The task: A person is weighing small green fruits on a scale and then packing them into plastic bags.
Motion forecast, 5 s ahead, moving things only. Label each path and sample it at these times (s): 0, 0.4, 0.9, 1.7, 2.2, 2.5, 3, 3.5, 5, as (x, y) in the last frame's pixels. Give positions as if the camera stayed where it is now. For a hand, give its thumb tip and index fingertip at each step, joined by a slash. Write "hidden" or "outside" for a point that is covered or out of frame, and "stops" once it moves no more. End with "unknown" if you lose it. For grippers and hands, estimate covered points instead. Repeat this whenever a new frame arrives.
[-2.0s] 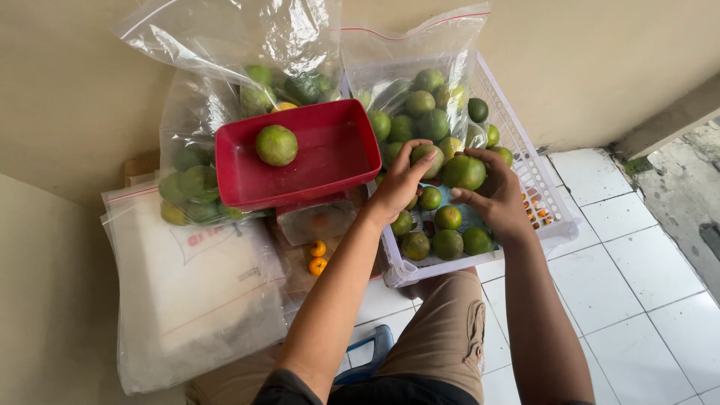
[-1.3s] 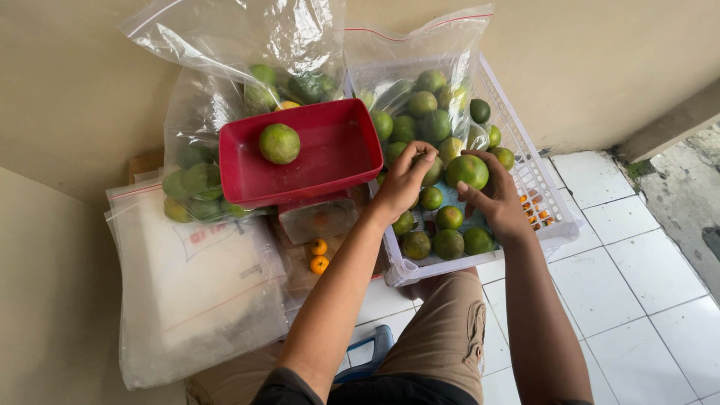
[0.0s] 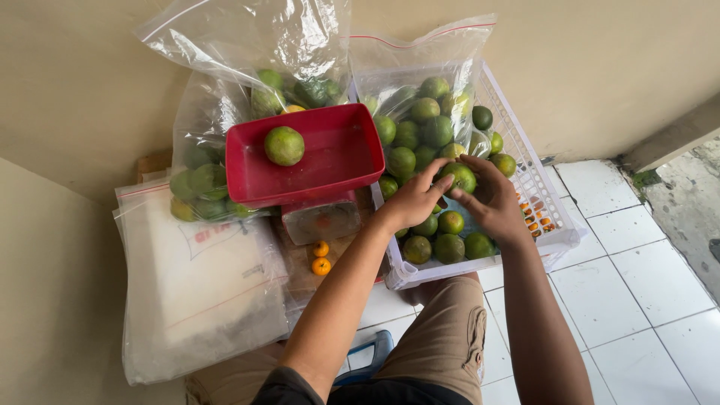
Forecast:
green citrus fruit with pale patch: (285, 145) (285, 145) (285, 145) (285, 145) (253, 152) (254, 149) (269, 149) (274, 149) (287, 146)
bright green citrus fruit: (458, 179) (459, 183) (462, 176) (313, 163) (257, 184) (252, 185) (257, 184) (259, 185) (267, 180)
left hand: (448, 173)/(448, 161) (447, 174)/(461, 159) (457, 189)/(447, 166) (222, 188)/(217, 172) (225, 187)/(228, 168) (225, 187)/(227, 165) (236, 189)/(229, 165) (244, 189)/(235, 171) (407, 211)/(411, 196)
right hand: (451, 192)/(462, 155) (451, 187)/(459, 163) (469, 177)/(472, 155) (298, 164)/(314, 151) (248, 188)/(258, 136) (253, 182)/(264, 132) (271, 167)/(269, 131) (285, 157)/(271, 133) (432, 149)/(426, 125)

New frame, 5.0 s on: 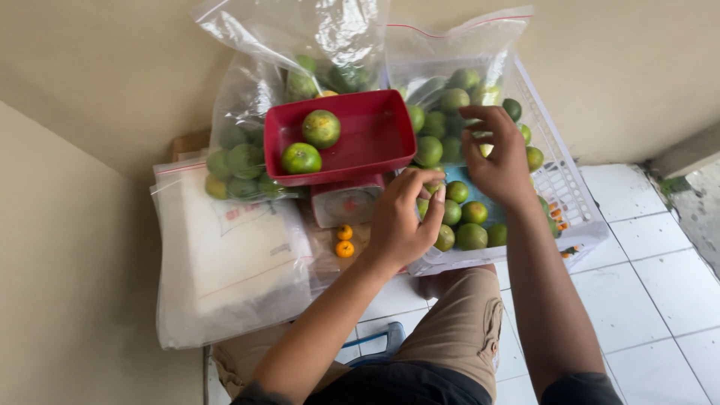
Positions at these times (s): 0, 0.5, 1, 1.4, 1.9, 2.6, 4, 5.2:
yellow-green citrus fruit: hidden hidden hidden hidden (468, 173) (463, 170) (474, 164) (484, 160)
dark green citrus fruit: hidden hidden hidden (466, 202) (502, 172) (498, 181) hidden hidden
left hand: (441, 192)/(446, 177) (431, 225)/(438, 195) (433, 217)/(434, 201) (447, 203)/(443, 185) (461, 143)/(458, 191) (460, 147)/(455, 171) (464, 163)/(464, 163) (473, 215)/(465, 172)
right hand: (466, 135)/(462, 110) (475, 212)/(469, 203) (454, 228)/(448, 202) (457, 220)/(467, 194) (528, 150)/(495, 151) (529, 148)/(480, 169) (479, 172)/(475, 150) (494, 157)/(489, 142)

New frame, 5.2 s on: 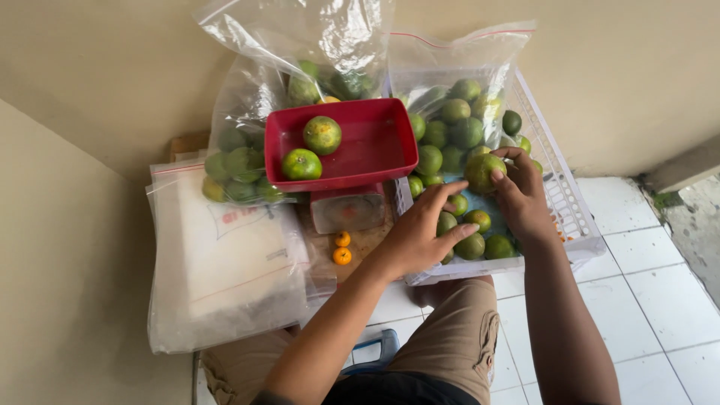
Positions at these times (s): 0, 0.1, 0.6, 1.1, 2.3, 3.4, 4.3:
green citrus fruit with pale patch: (322, 135) (322, 135) (322, 135) (298, 133) stops
yellow-green citrus fruit: (485, 172) (471, 163) (365, 144) (336, 151) (335, 133) stops
left hand: (473, 228)/(466, 185) (457, 226)/(457, 191) (283, 147)/(281, 136) (295, 156)/(296, 133) (303, 157)/(292, 134) (311, 163)/(292, 139) (469, 227)/(470, 224)
right hand: (495, 170)/(489, 154) (478, 164)/(478, 144) (351, 144)/(351, 136) (336, 140)/(329, 125) (329, 149)/(340, 115) (343, 147)/(347, 114) (484, 199)/(481, 190)

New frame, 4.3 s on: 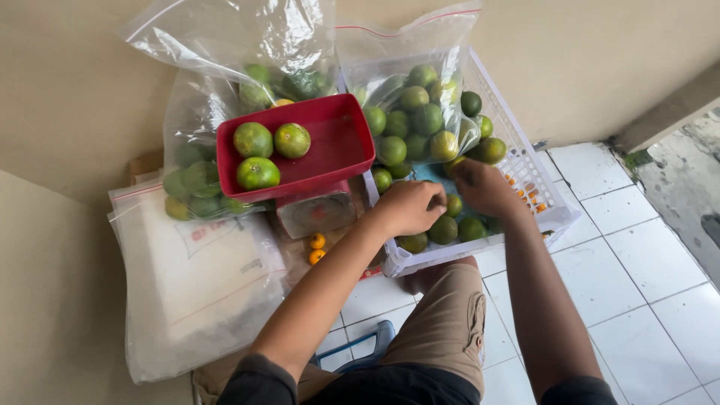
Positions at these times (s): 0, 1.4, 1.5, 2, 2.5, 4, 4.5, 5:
large green citrus fruit: hidden (445, 208) (444, 199) (466, 168) (470, 166) (465, 170) (471, 170) (457, 177)
small yellow-green citrus fruit: hidden hidden hidden (444, 199) (434, 167) (427, 164) hidden hidden
left hand: (441, 211)/(442, 208) (412, 246)/(414, 237) (411, 246)/(412, 239) (451, 209)/(438, 180) (425, 163)/(439, 141) (420, 155)/(432, 144) (434, 205)/(436, 197) (422, 215)/(419, 200)
right hand: (455, 181)/(451, 172) (445, 234)/(444, 196) (440, 221)/(448, 186) (465, 162)/(462, 151) (461, 180)/(464, 146) (480, 154)/(461, 149) (463, 163)/(465, 154) (464, 166)/(450, 162)

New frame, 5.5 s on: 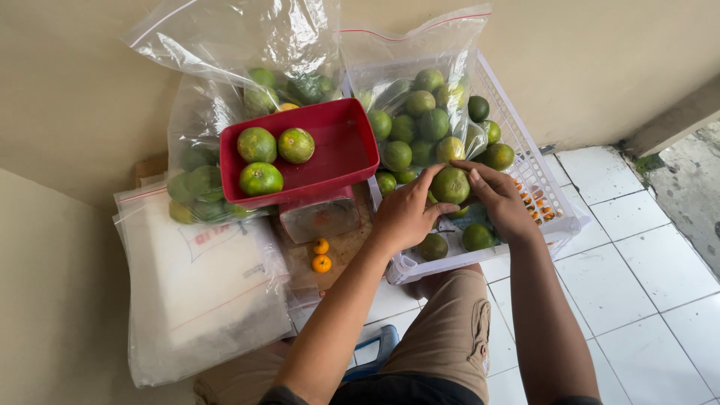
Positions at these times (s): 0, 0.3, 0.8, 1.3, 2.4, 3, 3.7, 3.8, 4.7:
large green citrus fruit: (450, 186) (450, 180) (457, 177) (336, 160) (302, 170) stops
left hand: (454, 204)/(442, 166) (447, 196)/(446, 158) (448, 227)/(438, 182) (267, 159)/(270, 142) (252, 170)/(267, 142) (260, 166)/(266, 144) (270, 168)/(269, 151) (270, 168)/(269, 150) (399, 177)/(412, 160)
right hand: (471, 170)/(452, 161) (457, 187)/(454, 158) (476, 165)/(456, 148) (321, 140)/(315, 145) (294, 165)/(299, 153) (299, 160)/(309, 133) (304, 159)/(300, 131) (305, 159)/(299, 131) (443, 128)/(435, 118)

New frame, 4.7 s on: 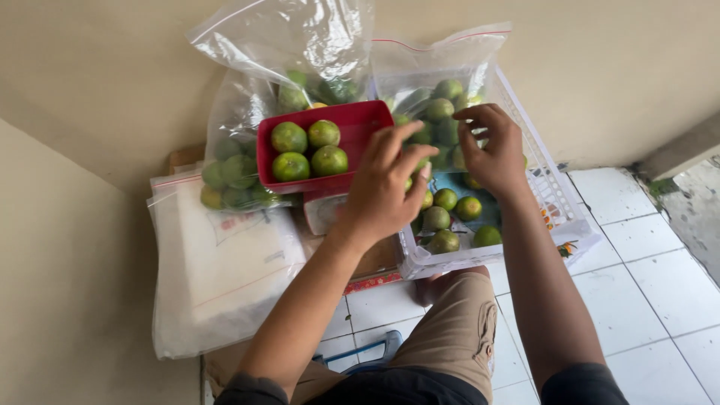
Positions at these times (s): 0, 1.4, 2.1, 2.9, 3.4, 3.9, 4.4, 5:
olive-yellow citrus fruit: hidden hidden (456, 172) (446, 158) (445, 154) (445, 158) (436, 148) (458, 171)
small green citrus fruit: hidden hidden (462, 193) (477, 167) (481, 167) (475, 171) hidden hidden
left hand: (421, 167)/(434, 152) (425, 211)/(425, 195) (460, 149)/(456, 162) (467, 175)/(445, 143) (436, 140)/(449, 136) (462, 167)/(438, 146) (441, 142)/(434, 136) (463, 201)/(467, 157)
right hand: (462, 127)/(455, 118) (463, 218)/(449, 180) (450, 201)/(458, 183) (485, 156)/(476, 153) (496, 153)/(477, 151) (458, 177)/(469, 158) (450, 202)/(449, 197) (460, 171)/(457, 163)

